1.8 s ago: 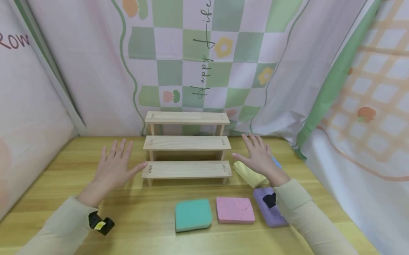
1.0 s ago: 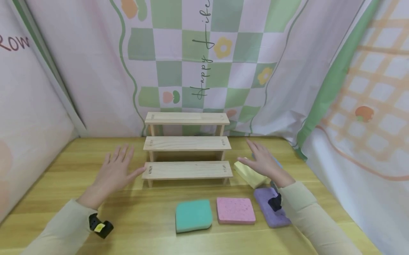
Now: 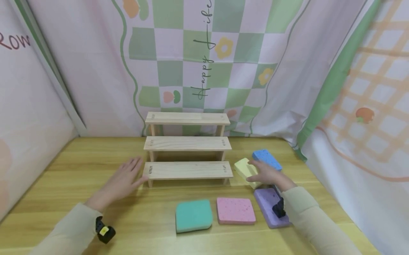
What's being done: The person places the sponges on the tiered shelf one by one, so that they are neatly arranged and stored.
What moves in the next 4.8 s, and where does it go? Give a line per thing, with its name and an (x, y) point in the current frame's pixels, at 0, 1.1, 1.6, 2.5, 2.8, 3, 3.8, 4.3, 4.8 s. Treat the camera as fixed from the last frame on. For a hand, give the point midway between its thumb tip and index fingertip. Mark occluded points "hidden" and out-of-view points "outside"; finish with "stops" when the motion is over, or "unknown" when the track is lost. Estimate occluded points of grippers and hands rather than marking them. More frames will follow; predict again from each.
yellow sponge: (249, 173) (248, 173) (250, 164) (259, 143) (261, 133) (259, 129) (238, 114) (220, 111) (204, 110)
right hand: (256, 170) (259, 174) (262, 164) (272, 146) (275, 136) (273, 132) (253, 117) (235, 114) (219, 113)

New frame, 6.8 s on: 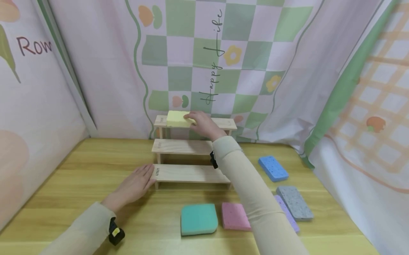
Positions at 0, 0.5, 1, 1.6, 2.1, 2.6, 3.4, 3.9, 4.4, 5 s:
right hand: (196, 121) (196, 120) (196, 121) (200, 117) (216, 112) (235, 113) (265, 126) (281, 138) (283, 155) (279, 168)

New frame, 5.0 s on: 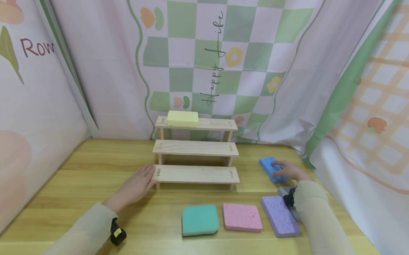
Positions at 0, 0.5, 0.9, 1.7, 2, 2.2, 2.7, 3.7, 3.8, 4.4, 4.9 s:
blue sponge: (273, 169) (273, 169) (273, 169) (271, 156) (271, 152) (271, 149) (267, 139) (236, 130) (234, 130) (221, 127) (219, 125)
right hand: (279, 169) (278, 171) (280, 172) (281, 159) (281, 155) (281, 152) (279, 144) (248, 135) (246, 134) (234, 131) (232, 130)

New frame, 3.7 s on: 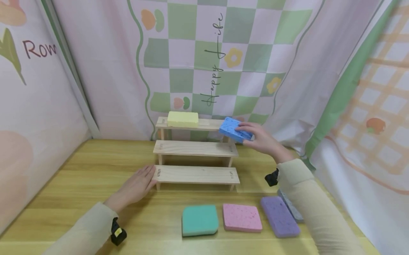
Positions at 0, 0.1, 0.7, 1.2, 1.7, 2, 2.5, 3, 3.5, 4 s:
blue sponge: (236, 130) (233, 130) (221, 127) (219, 126) (218, 125) (218, 125) (218, 124) (216, 122) stops
right hand: (248, 135) (246, 134) (233, 132) (231, 131) (230, 130) (230, 128) (231, 127) (230, 125) stops

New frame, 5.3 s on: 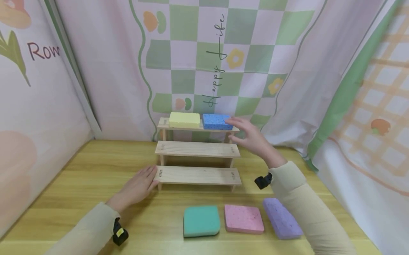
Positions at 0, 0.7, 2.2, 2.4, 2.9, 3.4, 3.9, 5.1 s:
teal sponge: (201, 221) (201, 221) (201, 221) (201, 221) (201, 222) (201, 222) (201, 223) (200, 209)
right hand: (235, 130) (230, 157) (216, 221) (215, 224) (216, 228) (216, 227) (215, 227) (216, 211)

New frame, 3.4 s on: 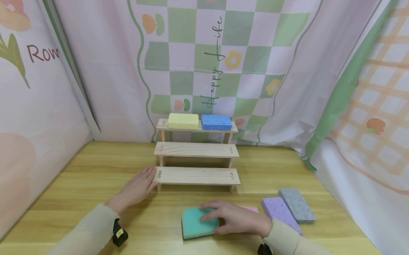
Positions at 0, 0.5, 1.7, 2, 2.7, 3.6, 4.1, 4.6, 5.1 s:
teal sponge: (200, 222) (200, 223) (199, 209) (198, 202) (188, 184) (186, 146) (184, 138) (184, 140) (184, 143)
right hand: (215, 226) (214, 226) (215, 211) (214, 204) (205, 186) (201, 151) (199, 142) (197, 145) (196, 146)

